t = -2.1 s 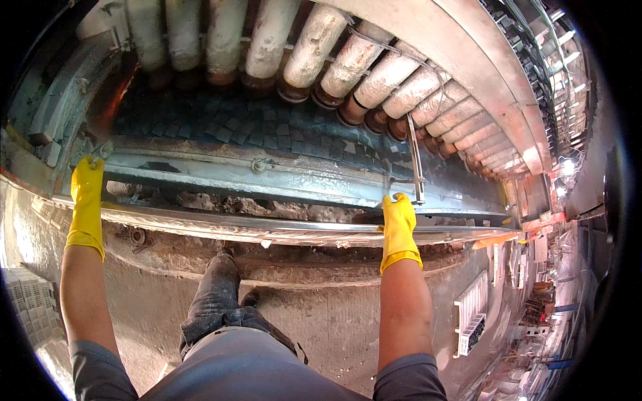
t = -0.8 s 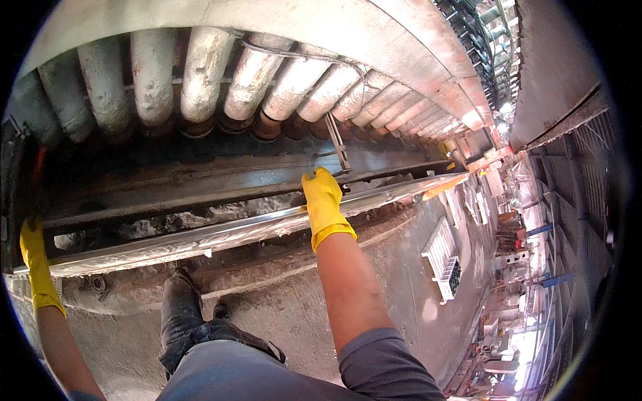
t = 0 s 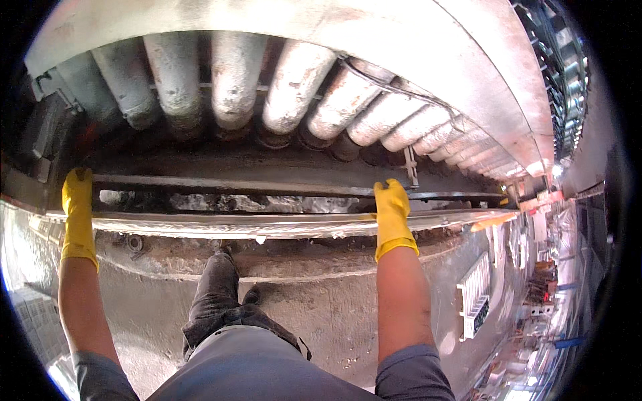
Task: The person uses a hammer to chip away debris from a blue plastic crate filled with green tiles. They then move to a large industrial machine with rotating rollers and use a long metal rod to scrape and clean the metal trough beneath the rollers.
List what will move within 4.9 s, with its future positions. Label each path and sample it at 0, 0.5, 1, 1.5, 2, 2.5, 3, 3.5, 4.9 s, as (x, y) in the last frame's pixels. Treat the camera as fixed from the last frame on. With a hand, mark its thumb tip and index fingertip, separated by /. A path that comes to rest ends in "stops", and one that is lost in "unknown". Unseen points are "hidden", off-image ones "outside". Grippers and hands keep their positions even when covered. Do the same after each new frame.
left hand: (86, 170)/(78, 171) (87, 191)/(80, 192) (89, 208)/(81, 207) (91, 217)/(82, 215) (93, 232)/(85, 229) (95, 241)/(85, 238) (94, 245)/(86, 242) (92, 231)/(84, 228) (88, 191)/(83, 191)
right hand: (378, 183)/(390, 182) (379, 200)/(390, 198) (378, 217)/(387, 213) (378, 225)/(388, 221) (377, 240)/(387, 236) (375, 251)/(385, 246) (375, 253)/(384, 249) (376, 239)/(387, 235) (380, 198)/(382, 203)

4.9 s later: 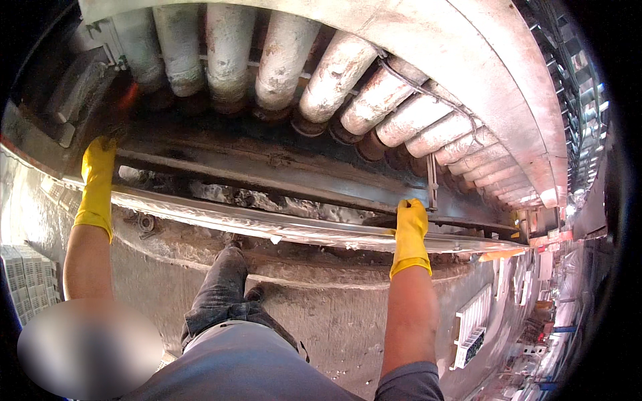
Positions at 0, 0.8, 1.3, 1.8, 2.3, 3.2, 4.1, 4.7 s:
left hand: (114, 139)/(107, 139) (114, 130)/(105, 132) (119, 158)/(110, 156) (122, 166)/(111, 162) (122, 178)/(111, 173) (120, 195)/(110, 190) (121, 191)/(109, 185) (123, 180)/(112, 175)
right hand: (405, 200)/(406, 207) (405, 183)/(407, 189) (399, 209)/(403, 213) (398, 218)/(405, 219) (396, 230)/(402, 230) (390, 250)/(396, 250) (391, 244)/(398, 244) (396, 229)/(402, 230)

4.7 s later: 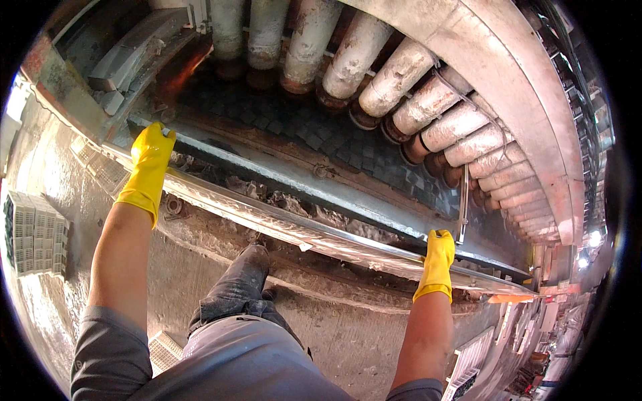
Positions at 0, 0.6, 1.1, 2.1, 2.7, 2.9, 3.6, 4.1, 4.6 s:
small square blue-green tile: hidden hidden hidden hidden hidden hidden hidden (208, 105) (199, 130)
left hand: (172, 132)/(160, 126) (177, 118)/(167, 115) (188, 100)/(177, 98) (198, 66)/(195, 64) (213, 50)/(210, 51) (223, 52)/(218, 54) (209, 54)/(206, 57) (206, 98)/(202, 105) (201, 125)/(195, 132)
right hand: (432, 229)/(436, 233) (437, 213)/(439, 216) (439, 200)/(444, 204) (367, 175)/(372, 175) (313, 194)/(315, 200) (305, 197)/(312, 202) (289, 250)/(300, 249) (292, 261)/(298, 254) (289, 253)/(295, 248)

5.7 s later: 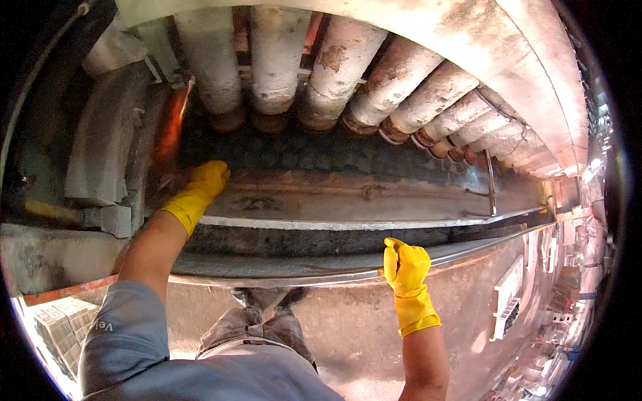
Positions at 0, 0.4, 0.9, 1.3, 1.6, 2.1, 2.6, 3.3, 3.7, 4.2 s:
small square blue-green tile: hidden hidden (240, 167) (249, 155) (264, 160) (236, 155) hidden hidden hidden hidden
left hand: (226, 171)/(223, 171) (234, 182)/(233, 179) (234, 171)/(238, 162) (242, 151)/(248, 144) (258, 157)/(265, 150) (239, 161)/(237, 158) (243, 173)/(234, 169) (245, 173)/(242, 179) (252, 192)/(251, 177) (263, 219)/(255, 189)
right hand: (390, 247)/(391, 241) (387, 234)/(388, 229) (385, 203)/(386, 201) (383, 188)/(383, 186) (382, 196)/(382, 194) (382, 230)/(384, 226) (382, 242)/(383, 237) (383, 270)/(384, 264) (383, 280)/(384, 274) (383, 289)/(384, 281)

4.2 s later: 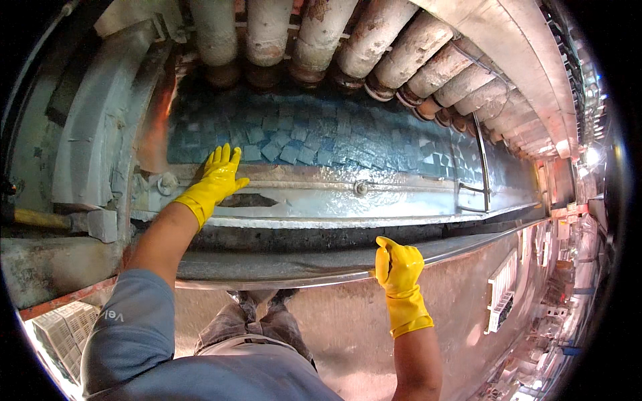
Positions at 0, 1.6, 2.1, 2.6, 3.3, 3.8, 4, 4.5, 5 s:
left hand: (244, 180)/(237, 148) (313, 218)/(309, 180) (322, 201)/(329, 180) (436, 216)/(463, 198) (500, 210)/(512, 194) (504, 200)/(506, 187) (501, 206)/(502, 190) (505, 189)/(500, 181) (491, 185)/(485, 182)
right hand: (382, 247)/(383, 239) (338, 303)/(343, 292) (391, 369)/(386, 364) (414, 356)/(410, 351) (441, 355)/(437, 352) (487, 319)/(484, 316) (473, 308)/(472, 306) (530, 237)/(527, 235) (533, 196)/(532, 196)

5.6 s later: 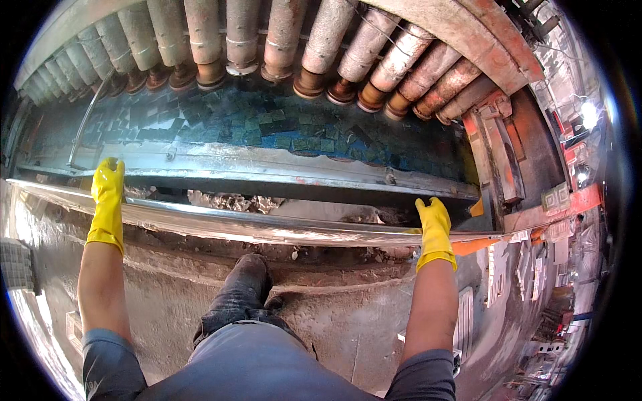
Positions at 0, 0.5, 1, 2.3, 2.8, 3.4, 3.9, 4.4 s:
left hand: (120, 161)/(114, 161) (118, 161)/(113, 161) (117, 157)/(112, 156) (129, 124)/(122, 124) (133, 114)/(126, 113) (126, 131)/(119, 129) (125, 139)/(118, 140) (123, 151)/(116, 149)
right hand: (420, 200)/(434, 200) (423, 199)/(435, 199) (426, 196)/(436, 197) (428, 171)/(438, 172) (428, 164)/(438, 166) (431, 177)/(440, 179) (432, 184)/(441, 185) (432, 192)/(441, 193)

